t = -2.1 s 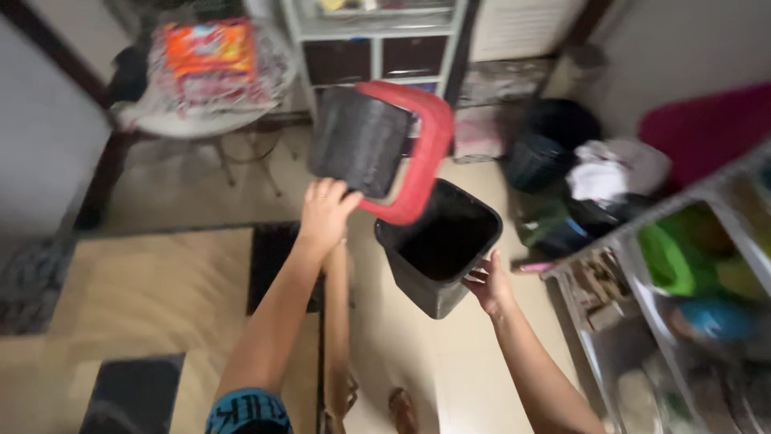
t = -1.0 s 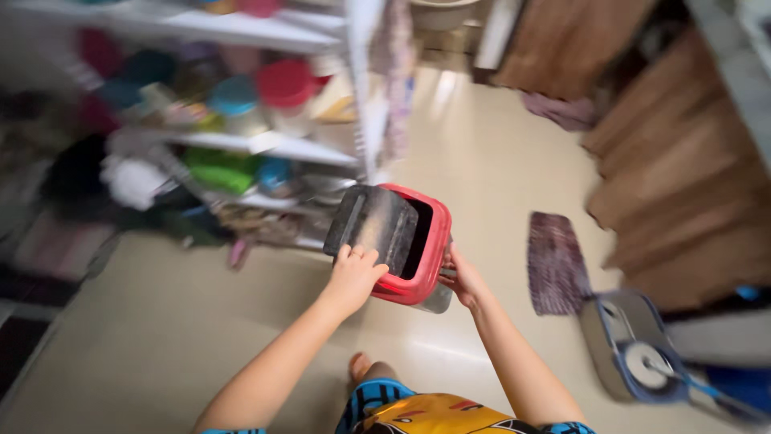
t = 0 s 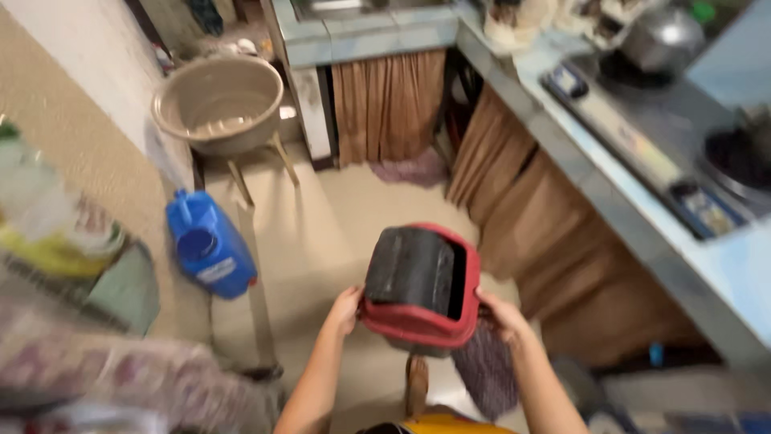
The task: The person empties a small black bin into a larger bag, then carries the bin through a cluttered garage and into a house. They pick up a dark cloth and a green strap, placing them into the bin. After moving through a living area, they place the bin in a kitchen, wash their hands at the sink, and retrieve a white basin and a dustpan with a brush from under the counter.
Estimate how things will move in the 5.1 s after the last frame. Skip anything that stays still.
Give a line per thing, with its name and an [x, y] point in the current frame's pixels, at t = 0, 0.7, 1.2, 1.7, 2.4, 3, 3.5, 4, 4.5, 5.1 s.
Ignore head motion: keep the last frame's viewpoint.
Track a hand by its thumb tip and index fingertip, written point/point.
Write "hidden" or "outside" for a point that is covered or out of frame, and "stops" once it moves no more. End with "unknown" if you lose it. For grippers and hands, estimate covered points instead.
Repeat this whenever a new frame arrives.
small black trash bin: [422, 323] [323, 138] [253, 19] [206, 17] [203, 81] [206, 105] [211, 96] stops
red and black swing lid: [422, 283] [332, 72] outside outside [171, 31] [179, 61] [187, 63] stops
left hand: [366, 284]/[373, 287] [254, 150]/[264, 156] [215, 108]/[219, 114] [199, 80]/[202, 86] [173, 86]/[156, 85] [183, 88]/[167, 93] [200, 61]/[181, 59] outside outside outside
right hand: [480, 291]/[468, 297] [381, 89]/[374, 93] outside outside [201, 30]/[202, 35] [203, 63]/[203, 64] [216, 41]/[219, 37] outside outside outside

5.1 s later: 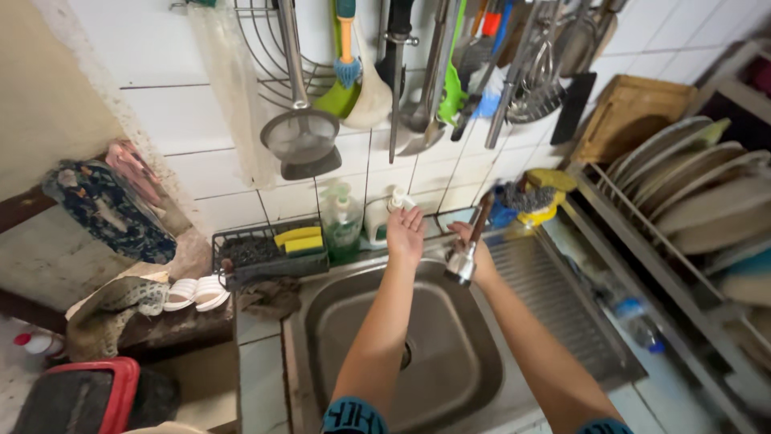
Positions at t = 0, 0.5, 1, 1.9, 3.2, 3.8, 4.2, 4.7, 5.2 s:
left hand: [397, 207]/[407, 209] [380, 210]/[395, 206] [381, 217]/[395, 209] [403, 271]/[404, 270] [419, 279]/[424, 289] [419, 301]/[406, 287] [427, 298]/[411, 291] [432, 290]/[423, 281] [420, 295]/[413, 283]
right hand: [460, 240]/[453, 223] [419, 213]/[401, 187] [414, 209]/[401, 186] [426, 278]/[409, 276] [481, 224]/[480, 226] [424, 295]/[411, 295] [432, 301]/[415, 304] [434, 294]/[419, 296] [424, 292]/[407, 297]

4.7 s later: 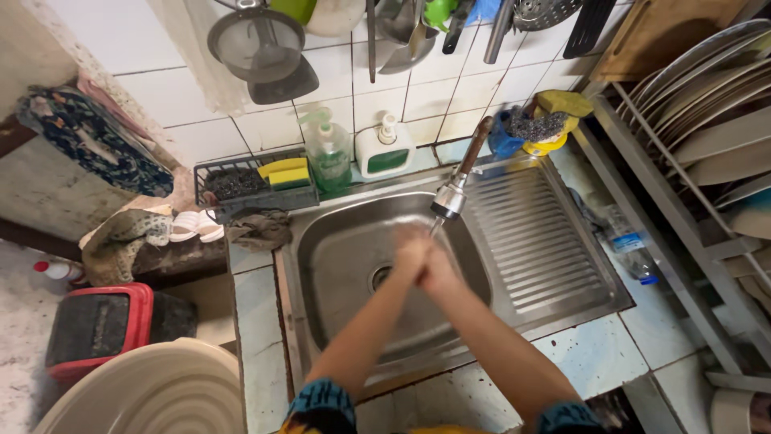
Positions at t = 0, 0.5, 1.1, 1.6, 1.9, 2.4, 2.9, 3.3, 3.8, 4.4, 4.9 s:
left hand: [425, 225]/[417, 217] [413, 230]/[407, 218] [416, 224]/[410, 222] [416, 222]/[409, 217] [417, 219]/[409, 212] [423, 220]/[413, 213] [420, 218]/[415, 216] [428, 213]/[410, 211] [424, 214]/[414, 218] [420, 210]/[411, 216] [422, 228]/[428, 224]
right hand: [428, 230]/[412, 232] [418, 227]/[400, 233] [421, 225]/[406, 231] [417, 225]/[405, 231] [425, 225]/[407, 229] [428, 221]/[411, 221] [426, 222]/[412, 219] [426, 217]/[412, 222] [429, 222]/[413, 225] [430, 216]/[412, 219] [419, 209]/[406, 204]

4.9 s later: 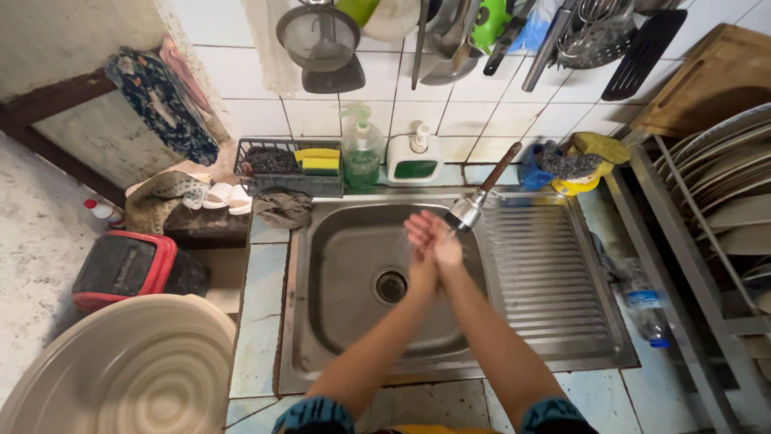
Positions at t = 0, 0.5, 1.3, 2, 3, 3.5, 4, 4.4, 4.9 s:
left hand: [434, 239]/[441, 236] [434, 237]/[436, 244] [439, 256]/[437, 255] [439, 266]/[438, 264] [481, 332]/[477, 310] outside outside outside outside
right hand: [436, 220]/[424, 213] [429, 247]/[421, 240] [469, 224]/[470, 219] [496, 181]/[492, 181] [497, 383]/[497, 342] outside outside outside outside

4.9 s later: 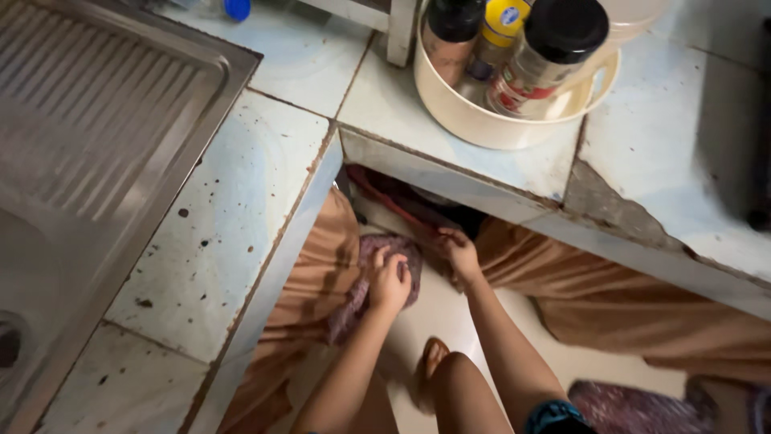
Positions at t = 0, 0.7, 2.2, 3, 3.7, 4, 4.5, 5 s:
brown fabric curtain: [602, 295] [594, 281] [593, 286] [585, 274] [596, 278] [589, 273] [582, 273] [625, 307]
shiny steel pot: hidden [440, 182] [440, 182] [441, 174] [447, 168] [437, 168] hidden hidden
pale plastic basin: hidden hidden hidden hidden hidden hidden [439, 198] [413, 269]
left hand: [405, 267]/[402, 259] [404, 232]/[402, 229] [477, 216]/[479, 206] [467, 216]/[477, 206] [462, 222]/[465, 217] [448, 213]/[453, 205] [366, 209]/[382, 202] [364, 267]/[373, 263]
right hand: [447, 237]/[442, 229] [563, 225]/[572, 222] [502, 175]/[497, 173] [548, 205]/[543, 191] [554, 237]/[548, 224] [540, 229]/[534, 217] [516, 224]/[506, 214] [474, 295]/[459, 301]

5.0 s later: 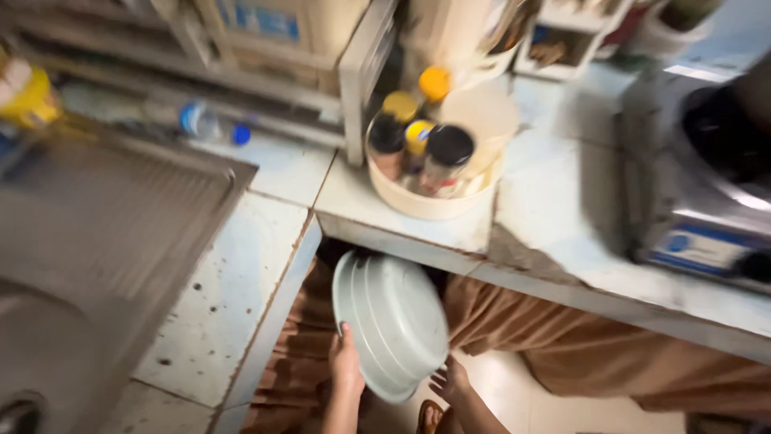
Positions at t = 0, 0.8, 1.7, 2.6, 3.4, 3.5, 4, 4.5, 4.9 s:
pale plastic basin: [390, 325] outside outside outside hidden hidden hidden hidden hidden
left hand: [344, 325]/[352, 323] outside outside outside outside outside outside outside outside
right hand: [449, 345]/[438, 354] outside outside outside unknown

